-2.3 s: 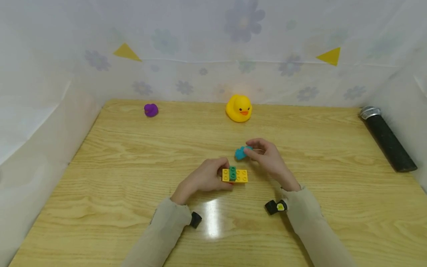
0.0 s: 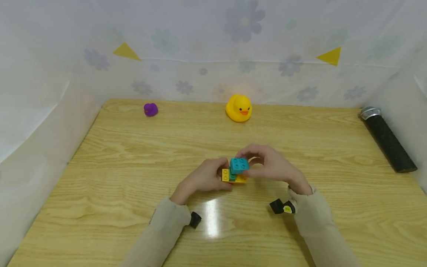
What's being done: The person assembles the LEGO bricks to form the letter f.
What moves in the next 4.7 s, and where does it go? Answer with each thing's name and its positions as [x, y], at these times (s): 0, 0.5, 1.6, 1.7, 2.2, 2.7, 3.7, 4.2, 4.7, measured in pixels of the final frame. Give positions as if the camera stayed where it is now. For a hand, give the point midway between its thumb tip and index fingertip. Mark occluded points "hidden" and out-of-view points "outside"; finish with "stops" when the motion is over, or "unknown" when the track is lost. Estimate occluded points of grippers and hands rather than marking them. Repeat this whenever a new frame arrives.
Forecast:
teal LEGO brick: [240, 165] [240, 169] [239, 170] [239, 169] [238, 170] [239, 170] [235, 165] [234, 157] [234, 147]
yellow, green and red LEGO assembly: [232, 177] [230, 178] [227, 176] [227, 176] [226, 177] [227, 176] [225, 172] [229, 168] [230, 161]
left hand: [233, 180] [233, 180] [232, 180] [232, 180] [232, 181] [233, 180] [228, 173] [227, 167] [227, 161]
right hand: [241, 166] [239, 170] [236, 173] [236, 172] [235, 174] [236, 175] [240, 173] [240, 166] [242, 158]

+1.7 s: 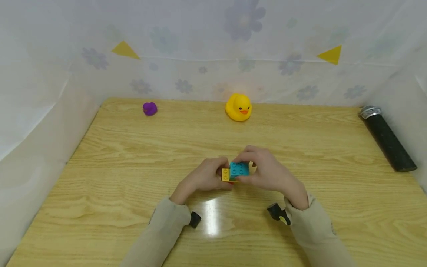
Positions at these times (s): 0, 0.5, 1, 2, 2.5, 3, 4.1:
teal LEGO brick: [239, 169] [238, 170] [238, 170] [235, 165] [234, 157] [233, 147] [232, 156]
yellow, green and red LEGO assembly: [227, 176] [226, 176] [226, 176] [224, 172] [229, 168] [229, 161] [229, 168]
left hand: [232, 180] [232, 180] [233, 180] [228, 173] [227, 167] [227, 161] [226, 166]
right hand: [236, 172] [235, 173] [236, 174] [240, 173] [240, 166] [242, 158] [243, 164]

